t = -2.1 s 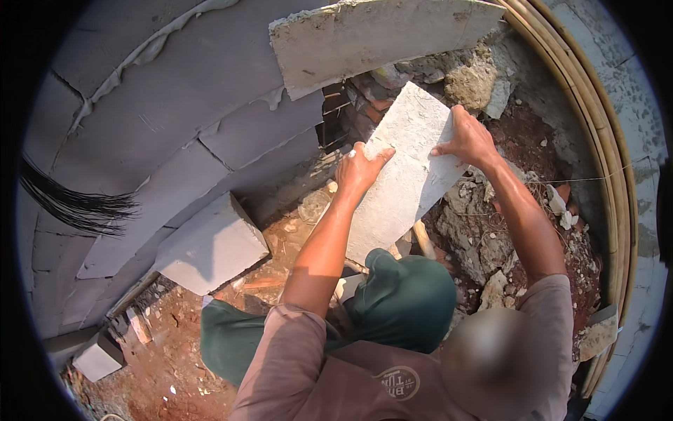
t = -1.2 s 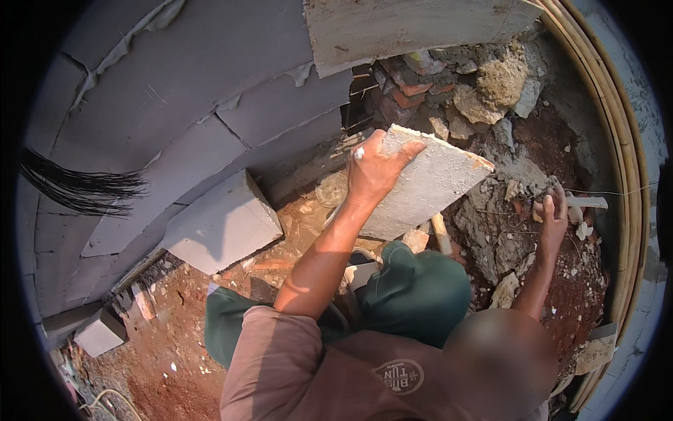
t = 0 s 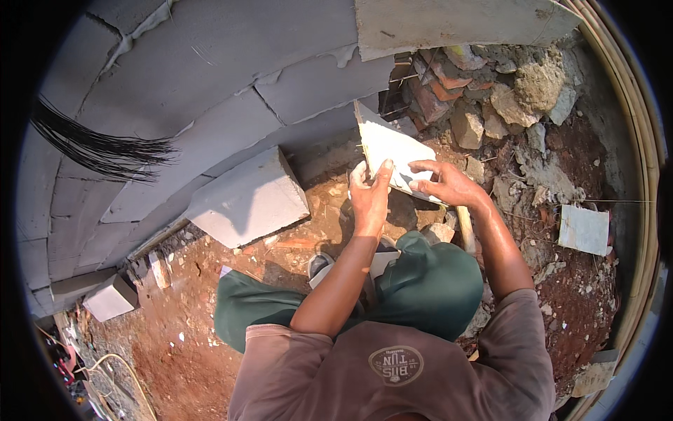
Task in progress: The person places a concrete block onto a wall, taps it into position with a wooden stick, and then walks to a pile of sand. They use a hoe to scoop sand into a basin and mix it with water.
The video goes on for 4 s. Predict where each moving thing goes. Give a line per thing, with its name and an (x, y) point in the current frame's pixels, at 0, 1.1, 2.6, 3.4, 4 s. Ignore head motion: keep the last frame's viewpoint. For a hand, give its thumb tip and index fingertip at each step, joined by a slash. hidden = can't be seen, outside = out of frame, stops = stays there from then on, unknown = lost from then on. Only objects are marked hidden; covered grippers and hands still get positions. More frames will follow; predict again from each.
thin grey cement board: (395, 153) (408, 89) (410, 86) stops
left hand: (384, 166)/(369, 162) (390, 82)/(380, 73) (376, 74)/(360, 84) (372, 59)/(356, 73) (365, 58)/(347, 78)
right hand: (413, 186)/(413, 169) (438, 75)/(462, 72) (455, 74)/(461, 63) (448, 70)/(453, 63) (432, 199)/(437, 189)

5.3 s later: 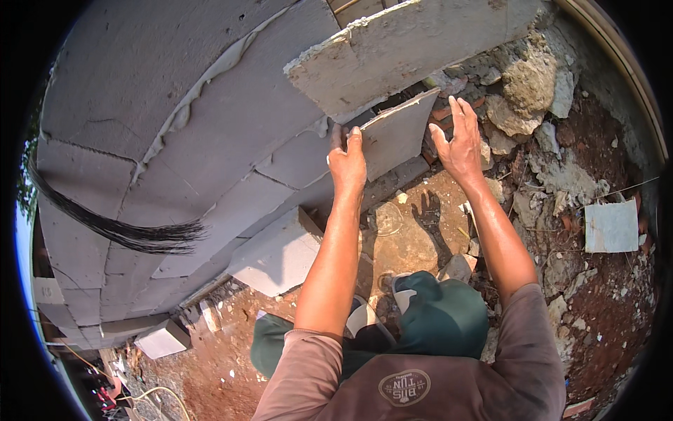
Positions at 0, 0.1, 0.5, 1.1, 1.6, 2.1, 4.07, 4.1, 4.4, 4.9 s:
thin grey cement board: (395, 137) (396, 136) (393, 136) (390, 136) (336, 199) (344, 190) (348, 185) (350, 184) (357, 169) (370, 158)
left hand: (357, 127)/(339, 126) (359, 130)/(340, 127) (356, 131)/(343, 127) (352, 126)/(342, 126) (264, 199)/(278, 196) (318, 157)/(305, 151) (325, 131)/(334, 128) stops
right hand: (436, 127)/(454, 99) (429, 121)/(445, 91) (421, 130)/(439, 106) (419, 107)/(444, 88) (379, 127)/(374, 129) (392, 84)/(386, 92) (375, 164)/(381, 167) (375, 164)/(382, 166) (378, 145)/(384, 149) (391, 139)/(397, 144)

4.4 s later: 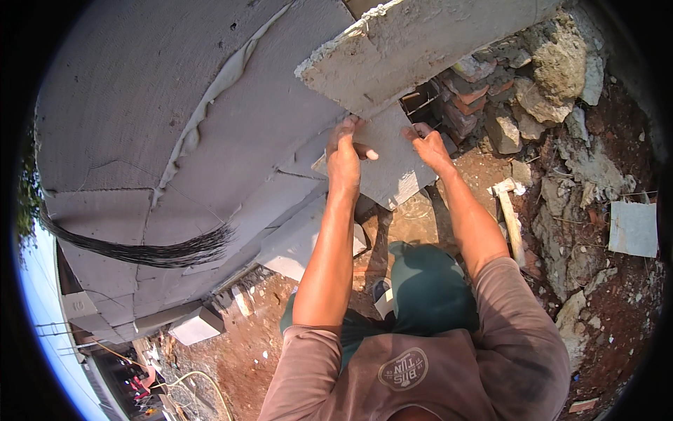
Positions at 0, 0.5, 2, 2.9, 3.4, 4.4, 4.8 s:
thin grey cement board: (385, 158) (398, 146) (390, 144) (393, 146) (399, 145) (400, 140) (395, 142)
left hand: (344, 123)/(353, 119) (348, 123)/(356, 121) (349, 164)/(337, 171) (361, 151)/(351, 156) (380, 150)/(367, 148) (369, 139)/(368, 147) (373, 144)/(364, 150)
right hand: (405, 130)/(411, 132) (418, 124)/(425, 126) (412, 123)/(430, 119) (450, 64)/(438, 74) (444, 58)/(447, 71) (422, 119)/(436, 118) (478, 172)/(492, 160)

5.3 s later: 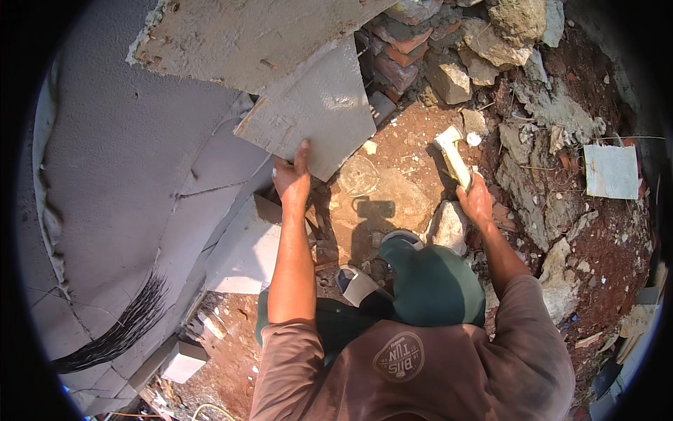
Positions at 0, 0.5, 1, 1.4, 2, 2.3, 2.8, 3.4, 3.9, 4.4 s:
thin grey cement board: (313, 111) (314, 111) (323, 104) (319, 96) (318, 94) (323, 94) (320, 92) (339, 91) (351, 79) (355, 80)
wooden-handled hatchet: (456, 163) (421, 161) (421, 161) (421, 161) (421, 161) (430, 174) (416, 138) (319, 183) (337, 156) (335, 174)
left hand: (308, 145)/(292, 149) (308, 142)/(294, 152) (315, 130)/(303, 141) (303, 131)/(285, 136) (281, 130)/(268, 136) (285, 123)/(267, 131) (282, 122)/(259, 145) (261, 115)/(251, 133) (260, 106)/(252, 117) (272, 108)/(258, 108)
right hand: (460, 188)/(472, 181) (364, 109)/(387, 82) (349, 86)/(373, 65) (346, 73)/(376, 50) (362, 89)/(378, 75) (430, 169)/(446, 162) (414, 164)/(421, 141) (349, 203)/(333, 174) (351, 184)/(344, 150) (354, 193)/(340, 162)

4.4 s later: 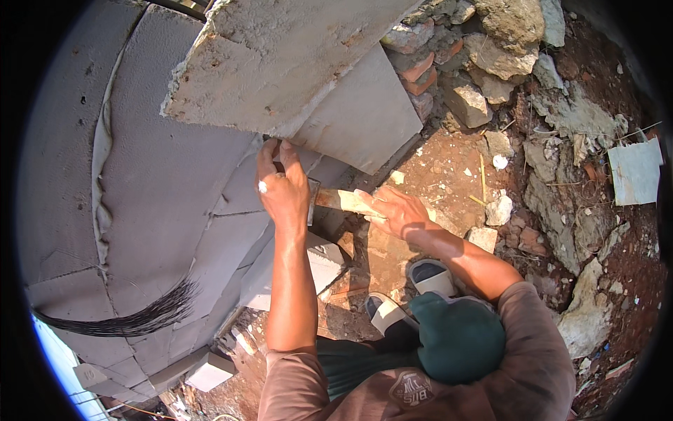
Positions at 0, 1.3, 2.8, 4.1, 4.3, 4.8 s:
wooden-handled hatchet: (349, 202) (441, 174) (418, 153) (404, 176) (408, 174) (471, 193)
large white concrete block: (313, 267) (313, 267) (313, 267) (313, 267) (313, 267) (284, 268)
left hand: (287, 145)/(277, 145) (361, 162)/(343, 169) (369, 157)/(349, 169) (369, 157)/(347, 171) (375, 156)/(357, 168) (292, 270)/(268, 254)
right hand: (375, 221)/(360, 192) (438, 178)/(435, 178) (417, 171)/(425, 159) (401, 180)/(409, 181) (407, 174)/(414, 175) (451, 188)/(466, 162)

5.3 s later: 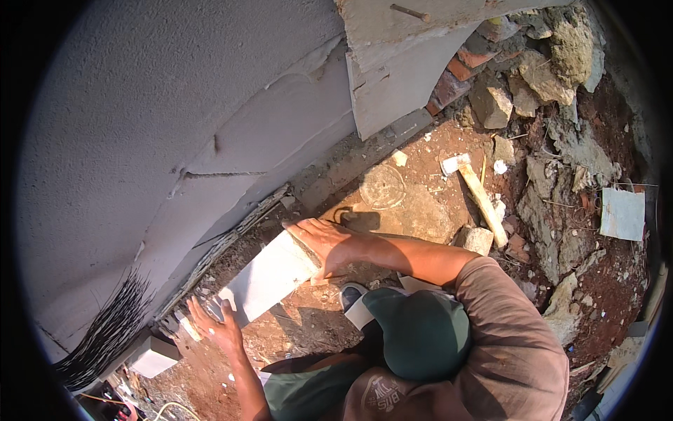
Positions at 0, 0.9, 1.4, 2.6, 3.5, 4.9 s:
wooden-handled hatchet: (478, 197) (508, 228) (499, 236) (499, 236) (505, 236) (463, 180)
large white concrete block: (269, 276) (272, 283) (278, 281) (393, 166) (404, 158) (405, 154)
left hand: (225, 301)/(190, 300) (204, 309)/(217, 302) (206, 312)/(222, 300) (306, 196)/(307, 193) (418, 185)/(394, 153) (363, 61)/(323, 73)
right hand: (319, 283)/(289, 223) (505, 224)/(513, 215) (324, 286)/(323, 229) (439, 133)/(456, 127) (498, 254)/(508, 242) (452, 189)/(450, 191)

